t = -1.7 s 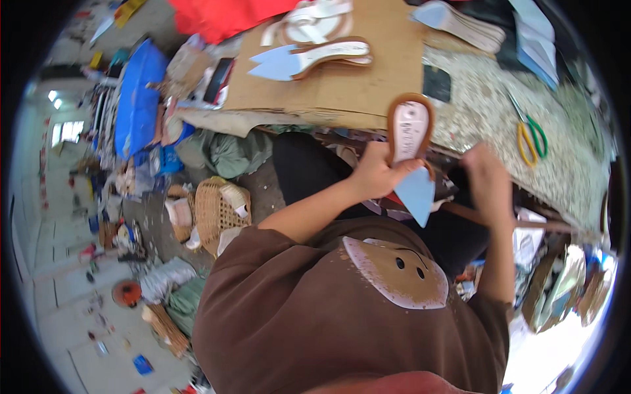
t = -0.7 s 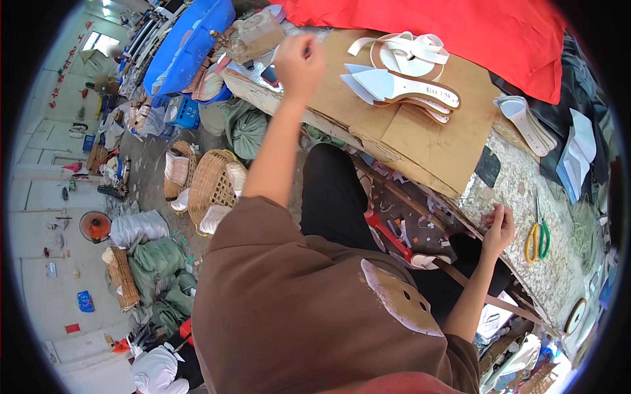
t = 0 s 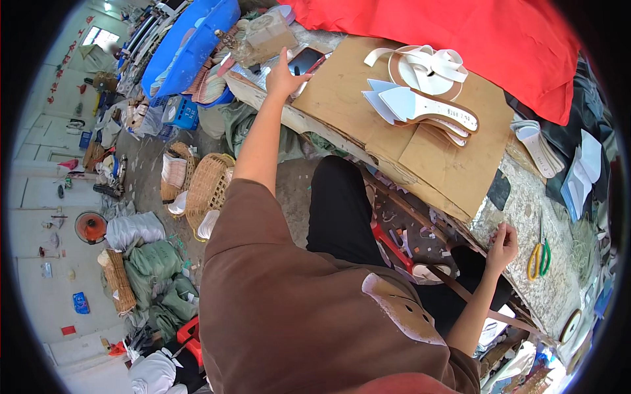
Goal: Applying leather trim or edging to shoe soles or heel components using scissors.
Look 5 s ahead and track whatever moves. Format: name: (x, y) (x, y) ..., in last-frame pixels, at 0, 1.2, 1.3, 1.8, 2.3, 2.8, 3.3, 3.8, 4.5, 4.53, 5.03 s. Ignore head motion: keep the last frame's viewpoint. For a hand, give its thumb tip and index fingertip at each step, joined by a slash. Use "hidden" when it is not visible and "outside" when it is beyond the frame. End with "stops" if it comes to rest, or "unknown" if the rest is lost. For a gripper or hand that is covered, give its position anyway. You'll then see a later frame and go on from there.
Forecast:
stack of blue-toed white insoles: (537, 146) (533, 139) (535, 137) (507, 177) (522, 196) (518, 191) (539, 127) (530, 135) stops
blue-toed white insole: hidden hidden hidden hidden hidden (546, 247) (544, 240) (514, 225) (485, 195) (486, 194) (495, 193)
blue-toed white insole: hidden hidden hidden hidden hidden (551, 240) (542, 232) (511, 231) (552, 230) (553, 207) (519, 161)
left hand: (309, 76)/(284, 49) (452, 229)/(461, 222) (462, 234)/(470, 226) (523, 163)/(517, 138) (532, 217)/(557, 166) (539, 182)/(549, 175) (552, 112)/(556, 102) (522, 232)/(527, 207) (476, 197)/(499, 174) (477, 198)/(495, 171) (475, 250)/(489, 242)
right hand: (504, 224)/(499, 227) (532, 158)/(541, 151) (534, 157)/(542, 150) (514, 199)/(516, 188) (516, 239)/(521, 213) (548, 266)/(540, 235) (530, 264)/(535, 247) (498, 261)/(508, 240) (541, 239)/(541, 225) (541, 226)/(544, 212) (521, 277)/(524, 273)

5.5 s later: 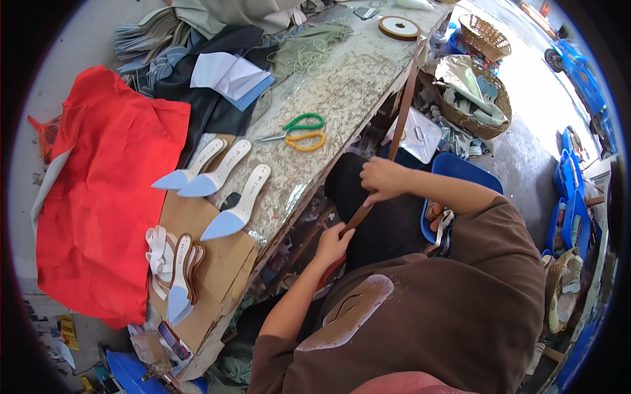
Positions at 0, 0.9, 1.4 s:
long brown leather trim strip: (359, 216) (327, 216) (362, 248)
left hand: (352, 230)/(343, 232) (244, 345)/(240, 355) (277, 333)/(272, 339)
right hand: (367, 205)/(371, 187) (399, 108)/(395, 104) (484, 122)/(482, 112)

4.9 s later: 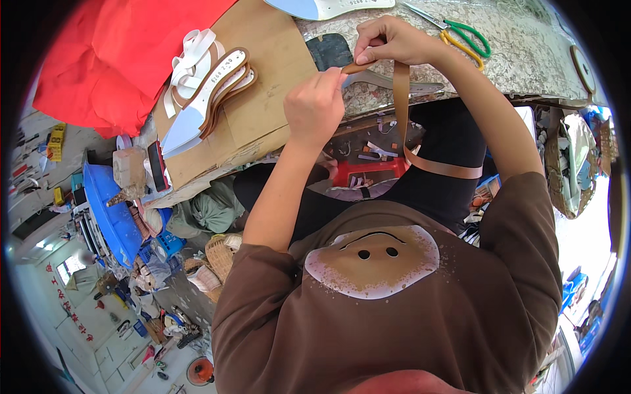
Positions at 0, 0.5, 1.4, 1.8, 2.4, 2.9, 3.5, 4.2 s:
blue-toed white insole: (370, 80) (371, 80) (367, 73) (371, 73) (365, 71) (383, 72) (379, 79) (383, 92)
long brown leather trim strip: (401, 118) (402, 118) (401, 126) (404, 128) (401, 140) (426, 143) (448, 135) (498, 149)
left hand: (342, 78)/(337, 74) (342, 79)/(338, 76) (347, 71)/(344, 66) (350, 70)/(346, 67) (351, 63)/(353, 61) (356, 69)/(358, 66) (402, 74)/(395, 74) (427, 98)/(403, 89)
right hand: (359, 60)/(362, 58) (363, 68)/(365, 66) (363, 63)/(369, 61) (362, 60)/(366, 58) (369, 59)/(373, 56) (407, 66)/(406, 60) (428, 72)/(433, 65) (439, 81)/(469, 88)

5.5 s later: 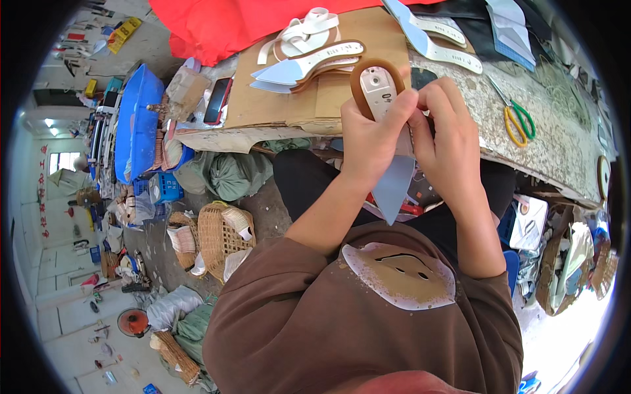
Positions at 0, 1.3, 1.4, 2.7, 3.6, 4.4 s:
blue-toed white insole: (388, 138) (389, 178) (391, 173) (396, 119) (381, 130) (402, 159)
long brown leather trim strip: (419, 110) (494, 212) (495, 212) (454, 175) (458, 194) (478, 213)
green and yellow handled scissors: (515, 115) (515, 115) (515, 115) (489, 176) (483, 185) (532, 116)
left hand: (397, 81)/(406, 82) (425, 166)/(424, 150) (429, 162)/(427, 145) (409, 111)/(406, 118) (396, 127)/(396, 120) (390, 117)/(421, 146)
right hand: (408, 109)/(419, 108) (428, 161)/(429, 150) (428, 159)/(431, 151) (483, 177)/(497, 152) (475, 178)/(479, 159) (420, 169)/(419, 177)

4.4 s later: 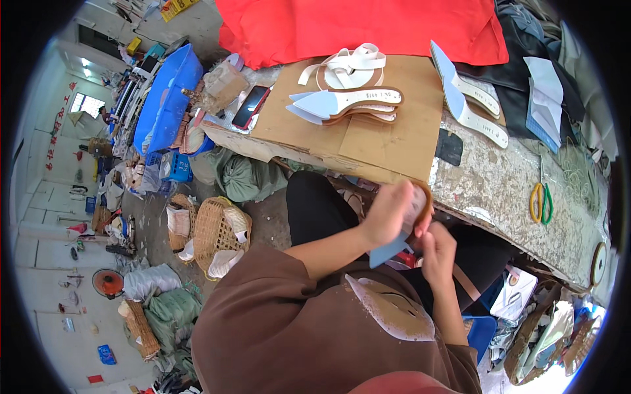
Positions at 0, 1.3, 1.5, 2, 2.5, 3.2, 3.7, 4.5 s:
blue-toed white insole: (404, 225) (347, 98) stops
blue-toed white insole: (469, 117) (457, 147) (451, 166) (453, 168) (453, 172) (462, 168) (464, 170) (464, 174)
long brown leather trim strip: (463, 281) (463, 272) (459, 277) (458, 279) (494, 233) (480, 230) (485, 228) (486, 238)
left hand: (405, 182)/(426, 213) (423, 248)/(431, 237) (442, 270)/(446, 261) (393, 242)/(393, 236) (451, 142)/(449, 135) (446, 154)/(454, 136) (452, 157)/(458, 146) (455, 154)/(453, 152)
right hand: (420, 231)/(418, 236) (480, 177)/(487, 152) (471, 197)/(483, 174) (397, 244)/(403, 240) (507, 157)/(499, 151) (464, 151)/(462, 144) (463, 152)/(466, 147) (465, 164)/(467, 164)

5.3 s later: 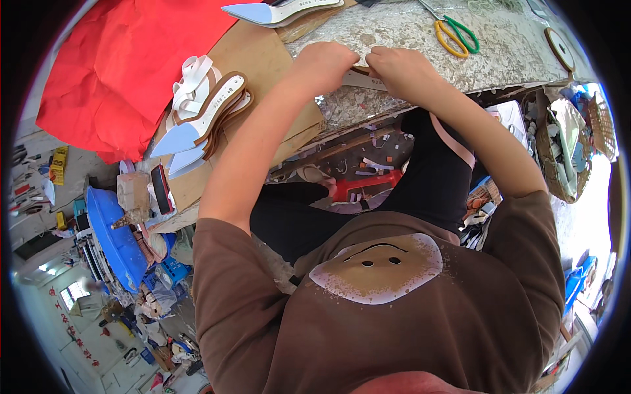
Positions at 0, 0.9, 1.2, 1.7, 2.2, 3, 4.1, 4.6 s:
blue-toed white insole: (360, 80) (360, 102) (346, 140) (302, 174) (324, 179) (319, 191) (338, 122) (342, 143)
long brown leather trim strip: (449, 140) (476, 140) (413, 119) (418, 187) (430, 174) (449, 178) (447, 142) (429, 139)
green and yellow handled scissors: (451, 31) (451, 31) (451, 31) (451, 31) (451, 31) (451, 31) (448, 33) (417, 192)
left hand: (343, 70)/(348, 69) (402, 110)/(386, 99) (376, 148)/(354, 137) (266, 140)/(284, 130) (299, 128)/(308, 130) (349, 163)/(339, 153) (335, 97)/(346, 102) (356, 124)/(347, 116)
right hand: (383, 75)/(375, 67) (418, 91)/(443, 93) (419, 104)/(445, 115) (311, 138)/(319, 139) (338, 161)/(349, 156) (358, 158)/(357, 150) (446, 34)/(457, 24) (412, 205)/(418, 159)

